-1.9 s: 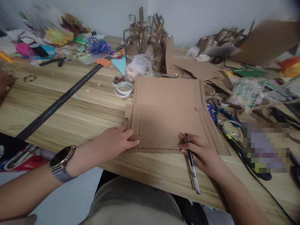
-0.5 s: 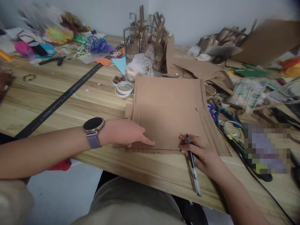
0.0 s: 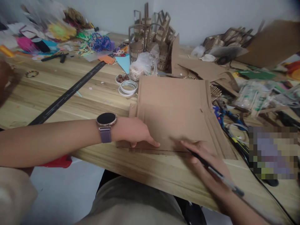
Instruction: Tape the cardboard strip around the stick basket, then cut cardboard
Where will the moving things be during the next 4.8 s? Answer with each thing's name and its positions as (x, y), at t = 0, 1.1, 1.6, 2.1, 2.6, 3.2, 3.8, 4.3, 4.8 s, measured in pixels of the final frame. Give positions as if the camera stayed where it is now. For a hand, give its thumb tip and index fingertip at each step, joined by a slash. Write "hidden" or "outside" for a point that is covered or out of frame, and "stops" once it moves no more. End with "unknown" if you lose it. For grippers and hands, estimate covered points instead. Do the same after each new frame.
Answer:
black and clear pen: (212, 169) (161, 164) (158, 165) (159, 168) (156, 169) (161, 166) (171, 174) (162, 165) (193, 167)
left hand: (135, 138)/(158, 146) (136, 140)/(158, 146) (137, 140)/(158, 146) (136, 140)/(158, 146) (134, 140)/(158, 146) (134, 142)/(159, 146) stops
right hand: (188, 157)/(178, 146) (139, 154)/(138, 154) (138, 154)/(136, 155) (138, 154)/(136, 156) (138, 154)/(136, 156) (141, 154)/(140, 156) (145, 158)/(144, 158) (141, 153)/(141, 156) (163, 153)/(162, 157)

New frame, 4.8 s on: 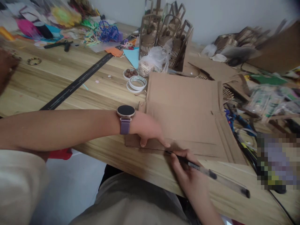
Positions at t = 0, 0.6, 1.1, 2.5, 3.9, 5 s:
black and clear pen: (206, 172) (181, 169) (213, 172) (170, 168) (236, 177) (220, 169)
long cardboard strip: (171, 146) (171, 147) (170, 146) (171, 147) (178, 148) (99, 101)
left hand: (142, 143)/(167, 147) (142, 143)/(168, 147) (142, 143)/(167, 146) (143, 142)/(168, 147) (160, 144)/(160, 142) (99, 101)/(100, 96)
right hand: (174, 155)/(172, 158) (155, 154)/(155, 157) (178, 155)/(177, 158) (149, 153)/(148, 156) (227, 163)/(226, 156) (215, 154)/(220, 159)

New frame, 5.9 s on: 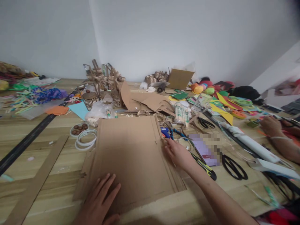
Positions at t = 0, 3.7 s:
black and clear pen: (167, 143) (171, 157)
large cardboard sheet: (129, 157) (125, 168)
left hand: (115, 207)/(120, 186) (70, 190)/(72, 175)
right hand: (169, 148)/(165, 141) (169, 161)/(169, 167)

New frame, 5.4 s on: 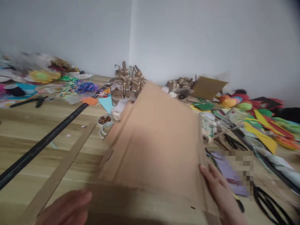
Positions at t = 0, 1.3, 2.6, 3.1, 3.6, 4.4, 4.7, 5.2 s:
large cardboard sheet: (157, 147) hidden (136, 158) stops
yellow and black utility knife: (230, 191) (230, 191) (230, 191) (230, 191) (226, 189) (256, 205) (260, 200) (225, 181)

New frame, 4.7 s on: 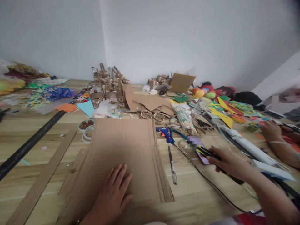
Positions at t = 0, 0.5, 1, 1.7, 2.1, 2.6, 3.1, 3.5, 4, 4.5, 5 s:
yellow and black utility knife: (218, 162) (193, 153) (165, 155) (179, 157) (163, 172) (159, 177) (150, 186) (148, 189) stops
left hand: (129, 193)/(131, 175) (132, 190)/(134, 173) (134, 179)/(137, 166) (139, 217)/(142, 178) (135, 182)/(133, 163) (135, 179)/(134, 162) (132, 173)/(134, 162) (134, 176)/(135, 162) (135, 177)/(135, 162) stops
right hand: (206, 158)/(208, 159) (188, 148)/(187, 147) (162, 145)/(158, 149) (176, 151)/(174, 151) (156, 166)/(156, 166) (153, 174)/(153, 173) (147, 191)/(144, 189) (143, 193)/(141, 188) (145, 193)/(140, 186) (151, 191)/(139, 189) (149, 191)/(142, 191)

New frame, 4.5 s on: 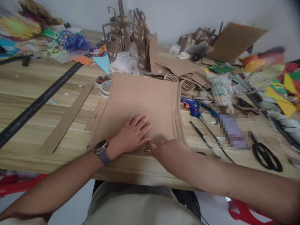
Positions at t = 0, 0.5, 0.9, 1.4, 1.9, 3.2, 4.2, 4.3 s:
yellow and black utility knife: (160, 152) (160, 152) (161, 152) (163, 153) (166, 153) (166, 154) (171, 155) (172, 155)
left hand: (150, 139)/(151, 125) (149, 139)/(151, 125) (149, 140)/(150, 125) (149, 140)/(150, 126) (149, 140)/(151, 126) (155, 141)/(157, 128) stops
right hand: (164, 153)/(152, 148) (162, 152)/(154, 150) (163, 151)/(155, 150) (165, 151)/(157, 149) (170, 152)/(164, 153) (164, 153)/(160, 148) (175, 154)/(167, 154) (177, 154)/(169, 154)

